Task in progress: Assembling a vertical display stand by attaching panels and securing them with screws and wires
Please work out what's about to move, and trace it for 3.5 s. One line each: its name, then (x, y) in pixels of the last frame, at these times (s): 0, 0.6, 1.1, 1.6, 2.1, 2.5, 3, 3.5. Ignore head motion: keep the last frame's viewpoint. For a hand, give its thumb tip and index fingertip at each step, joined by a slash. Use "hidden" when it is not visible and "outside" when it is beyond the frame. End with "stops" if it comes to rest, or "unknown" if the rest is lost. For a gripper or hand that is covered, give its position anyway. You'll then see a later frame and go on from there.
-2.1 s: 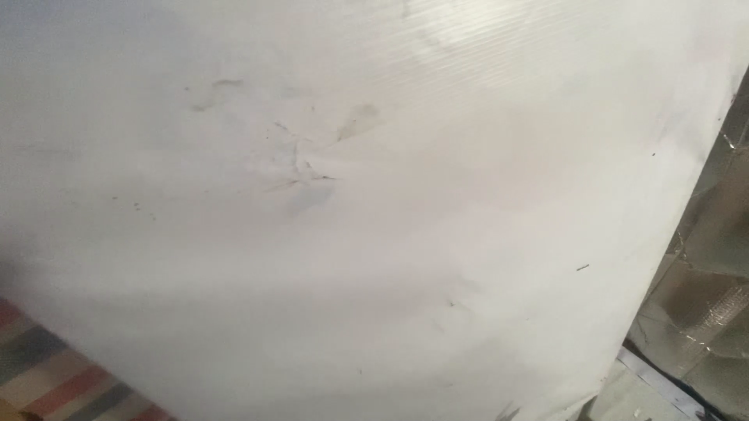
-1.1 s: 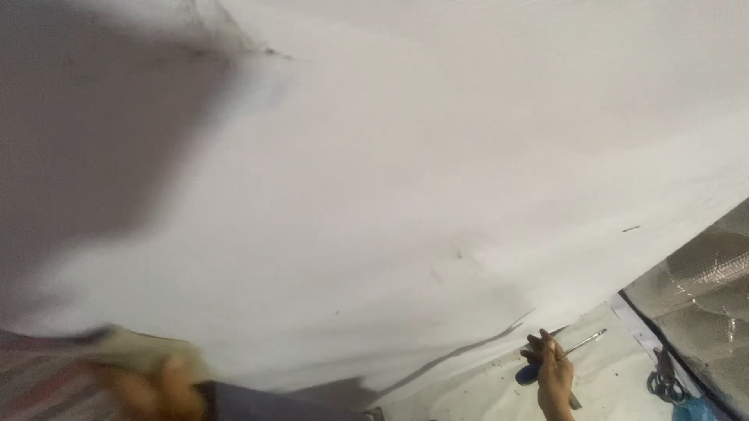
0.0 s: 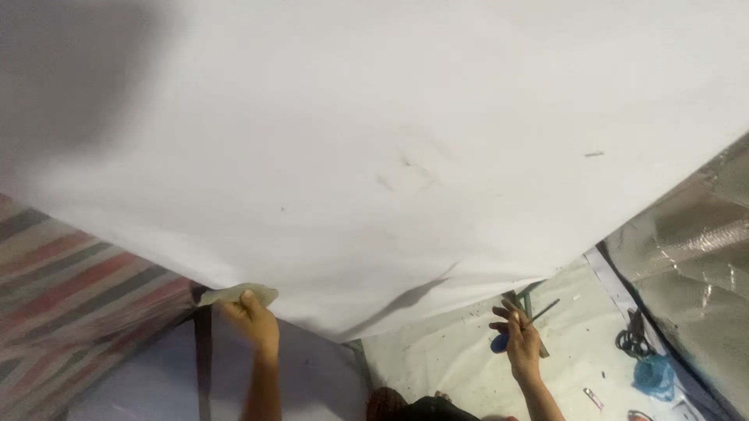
blue and orange screwdriver: (520, 329) (442, 375) (399, 347) (170, 311) (178, 311) (182, 309) (191, 310) (202, 303)
grey cleaning rag: (238, 295) (405, 334) (414, 333) (391, 179) (339, 173) (312, 186) (297, 197) (217, 240)
left hand: (243, 292)/(248, 294) (404, 340)/(406, 319) (411, 375)/(404, 322) (187, 288)/(185, 282) (215, 278)/(209, 284) (217, 275)/(207, 290) (225, 274)/(212, 282) (236, 270)/(219, 272)
right hand: (514, 313)/(503, 301) (437, 353)/(424, 329) (425, 354)/(428, 318) (383, 198)/(386, 193) (307, 200)/(305, 200) (309, 204)/(308, 207) (274, 220)/(287, 217) (186, 266)/(189, 256)

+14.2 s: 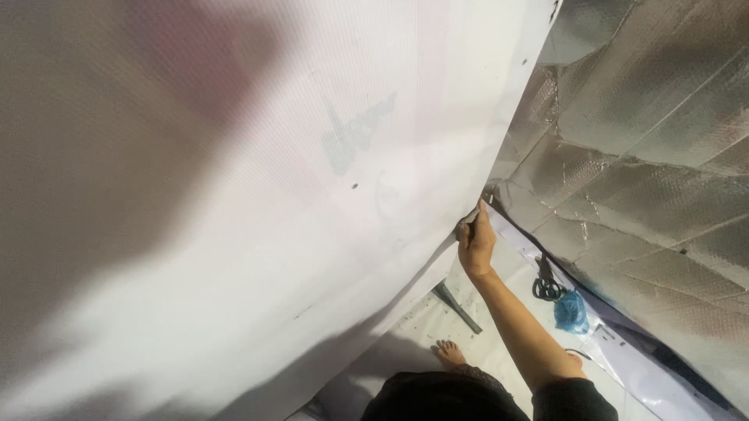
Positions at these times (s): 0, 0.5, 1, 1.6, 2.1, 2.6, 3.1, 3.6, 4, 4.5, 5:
blue and orange screwdriver: hidden hidden hidden (485, 365) (512, 332) (567, 267) (562, 207) (536, 197) stops
grey cleaning rag: (468, 220) (437, 282) (367, 340) (515, 356) (531, 314) (532, 285) (549, 222) (522, 221) (521, 219) (520, 214) (507, 220)
right hand: (463, 223)/(481, 202) (432, 283)/(435, 276) (377, 345)/(367, 335) (522, 381)/(506, 336) (531, 363)/(528, 330) (583, 284)/(576, 271) (587, 209)/(573, 191) (562, 196)/(549, 181) (561, 196)/(548, 181) (563, 183)/(556, 171) (575, 183)/(554, 167)

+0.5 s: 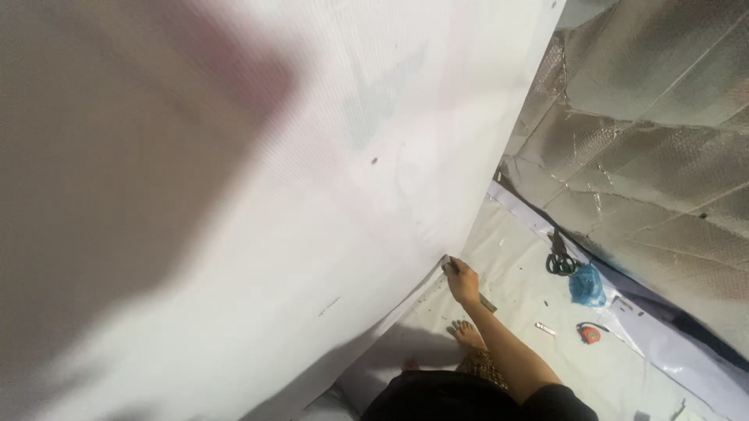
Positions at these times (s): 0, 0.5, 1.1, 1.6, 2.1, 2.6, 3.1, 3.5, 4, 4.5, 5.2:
blue and orange screwdriver: hidden hidden (505, 343) (531, 309) (583, 239) (576, 177) (549, 168) (548, 167) (550, 159) stops
grey cleaning rag: (448, 263) (383, 325) (535, 332) (549, 289) (548, 260) (563, 194) (536, 194) (534, 192) (534, 187) (520, 193) (525, 193)
right hand: (443, 265)/(446, 258) (393, 329)/(382, 320) (544, 357)/(525, 313) (552, 338)/(547, 306) (602, 255)/(593, 243) (603, 177)/(588, 160) (576, 165)/(561, 150) (575, 165)/(561, 150) (577, 152)/(569, 139) (589, 151)/(566, 135) (585, 148)/(574, 139)

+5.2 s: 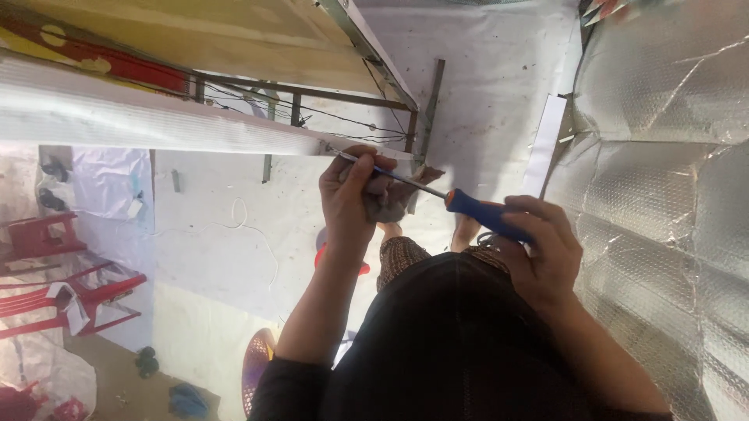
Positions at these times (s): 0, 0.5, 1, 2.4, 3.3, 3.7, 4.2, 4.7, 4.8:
blue and orange screwdriver: (451, 200) (449, 199) (449, 199) (447, 197) (448, 192) (447, 196) (447, 193) (476, 215) (476, 219)
grey cleaning rag: (391, 198) (385, 194) (393, 210) (378, 199) (389, 204) (387, 203) (384, 201) (419, 228) (421, 231)
left hand: (366, 158)/(369, 154) (358, 154)/(359, 155) (386, 175)/(389, 169) (363, 153)/(371, 161) (376, 158)/(381, 159) (376, 155)/(380, 162) (371, 156)/(376, 164) (420, 182)/(419, 189) (427, 188)/(423, 194)
right hand: (499, 235)/(506, 217) (495, 234)/(515, 202) (514, 232)/(510, 200) (509, 239)/(515, 201) (500, 238)/(521, 202) (506, 241)/(531, 211) (509, 238)/(527, 203) (509, 246)/(513, 210) (507, 252)/(508, 215)

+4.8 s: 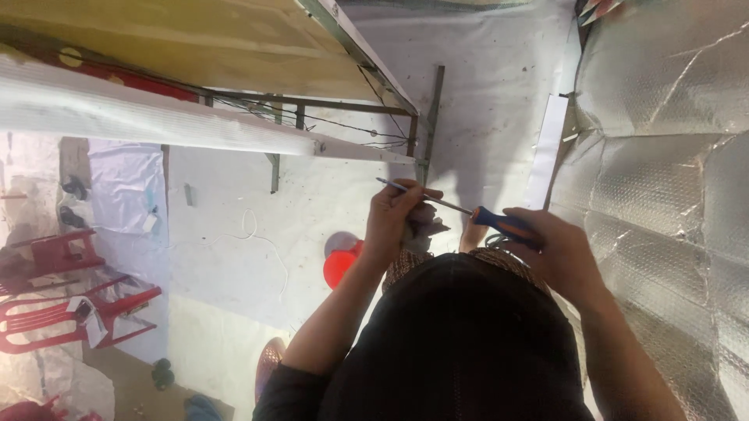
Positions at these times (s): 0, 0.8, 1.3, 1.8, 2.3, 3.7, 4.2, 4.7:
blue and orange screwdriver: (475, 214) (454, 200) (457, 202) (438, 195) (423, 231) (430, 221) (476, 180) (461, 176)
grey cleaning rag: (421, 227) (387, 212) (386, 216) (395, 222) (429, 246) (445, 183) (407, 208) (404, 184)
left hand: (425, 185)/(422, 191) (392, 199)/(390, 183) (385, 184)/(383, 177) (395, 201)/(396, 187) (421, 211)/(439, 221) (410, 199)/(408, 194) (369, 194)/(370, 180) (372, 152)/(379, 152)
right hand: (508, 246)/(507, 209) (472, 225)/(480, 199) (471, 223)/(478, 204) (452, 215)/(455, 201) (454, 243)/(443, 227) (476, 234)/(465, 209) (523, 197)/(507, 166) (505, 199)/(494, 170)

